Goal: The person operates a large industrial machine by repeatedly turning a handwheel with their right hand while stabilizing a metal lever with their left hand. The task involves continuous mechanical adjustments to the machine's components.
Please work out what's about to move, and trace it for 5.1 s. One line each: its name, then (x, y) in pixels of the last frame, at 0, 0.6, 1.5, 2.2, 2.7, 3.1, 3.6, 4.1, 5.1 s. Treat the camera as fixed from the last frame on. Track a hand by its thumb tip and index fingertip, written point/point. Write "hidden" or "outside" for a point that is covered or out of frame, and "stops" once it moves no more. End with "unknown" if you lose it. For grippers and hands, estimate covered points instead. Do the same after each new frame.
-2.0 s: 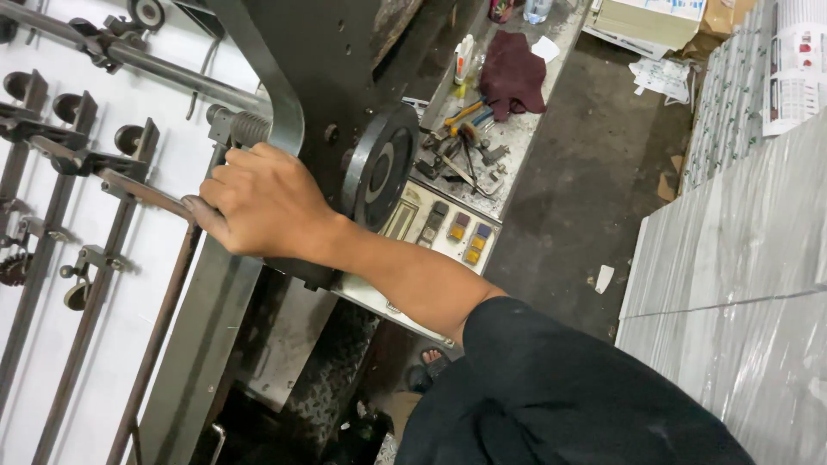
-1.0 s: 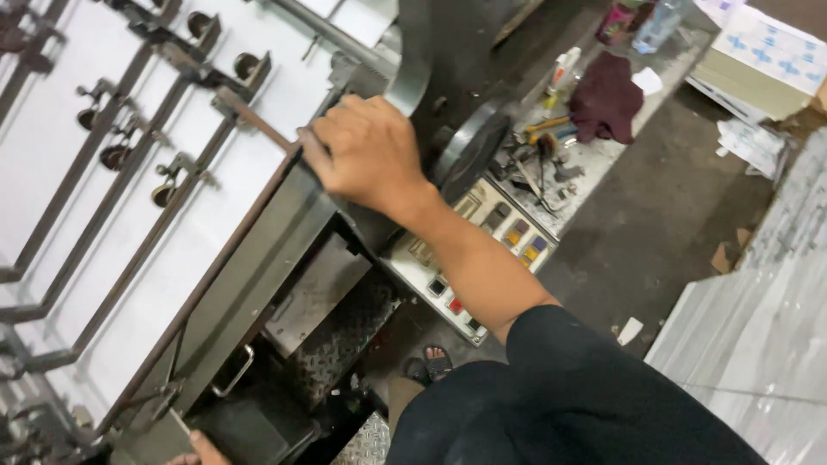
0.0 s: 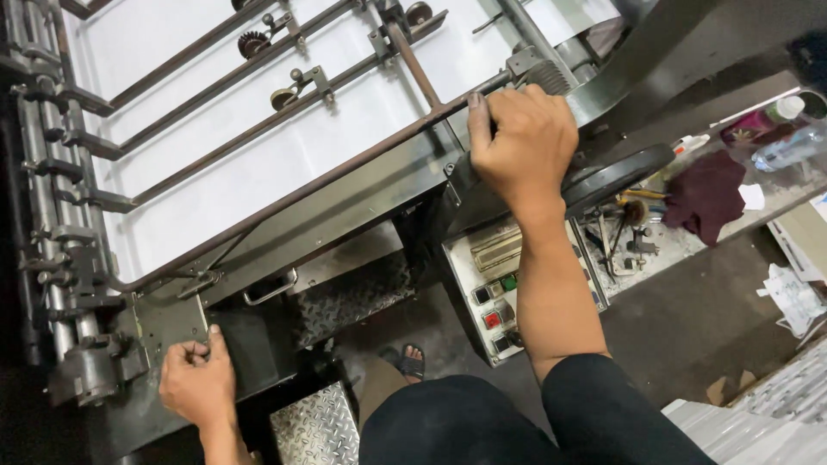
left hand: (213, 331)/(205, 360) (215, 330)/(207, 358) (212, 330)/(200, 355) (200, 325)/(185, 348) (201, 323)/(186, 346) (201, 323)/(187, 347) (202, 321)/(188, 346) (206, 320)/(192, 343) (198, 323)/(185, 348)
right hand: (473, 97)/(492, 123) (472, 93)/(491, 118) (468, 97)/(484, 119) (482, 99)/(487, 115) (480, 88)/(487, 108) (481, 88)/(488, 106) (482, 87)/(487, 105) (481, 89)/(492, 109) (475, 89)/(479, 107)

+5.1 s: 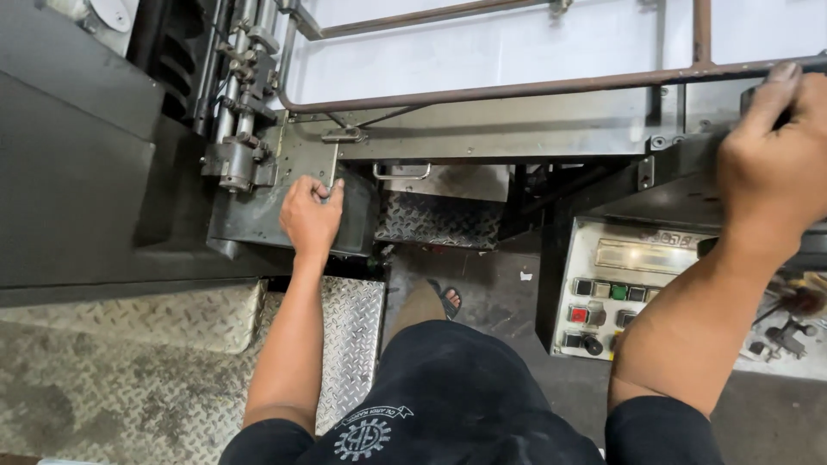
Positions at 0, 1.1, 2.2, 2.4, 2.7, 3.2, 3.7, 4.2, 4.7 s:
left hand: (339, 183)/(320, 197) (339, 181)/(319, 196) (341, 183)/(321, 196) (340, 182)/(321, 196) (340, 182)/(321, 195) (349, 187)/(329, 198) (351, 194)/(331, 208) stops
right hand: (780, 100)/(761, 124) (783, 96)/(759, 126) (783, 95)/(760, 122) (782, 94)/(759, 121) (784, 94)/(763, 122) (804, 103)/(796, 128) (806, 103)/(800, 139) (804, 97)/(797, 139) (814, 96)/(805, 138)

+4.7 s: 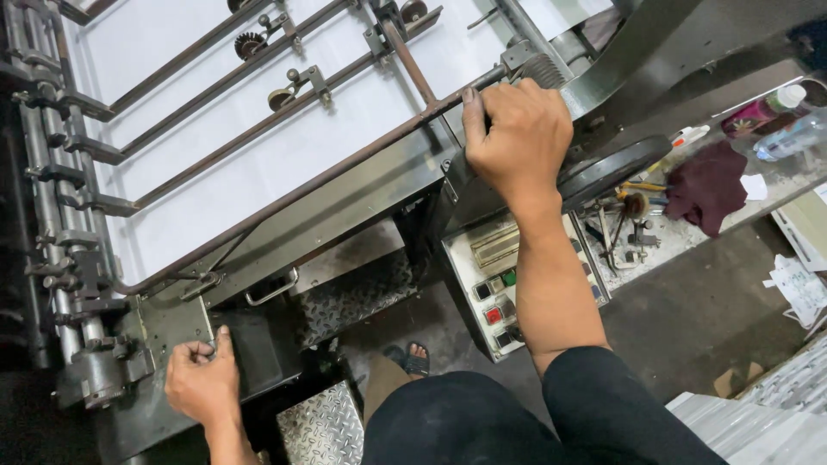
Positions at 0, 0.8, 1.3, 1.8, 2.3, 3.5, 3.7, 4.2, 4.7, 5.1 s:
left hand: (223, 333)/(209, 360) (219, 333)/(207, 361) (207, 342)/(195, 367) (213, 338)/(201, 364) (211, 341)/(200, 370) (206, 343)/(190, 368) stops
right hand: (467, 91)/(485, 117) (460, 95)/(481, 119) (462, 107)/(472, 124) (457, 99)/(470, 119) (459, 102)/(477, 126) (458, 107)/(469, 126) (463, 109)/(473, 123) (455, 106)/(467, 124) stops

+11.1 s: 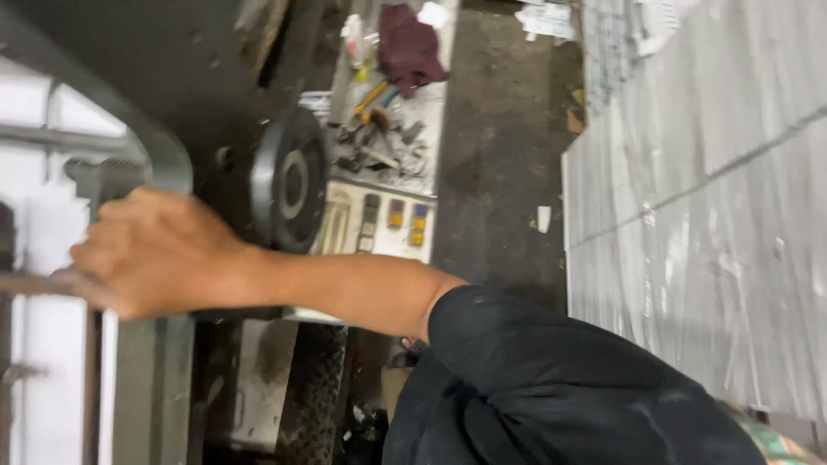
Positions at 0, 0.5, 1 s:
right hand: (50, 284)/(104, 278) (266, 285)/(240, 265) (385, 239)/(374, 227)

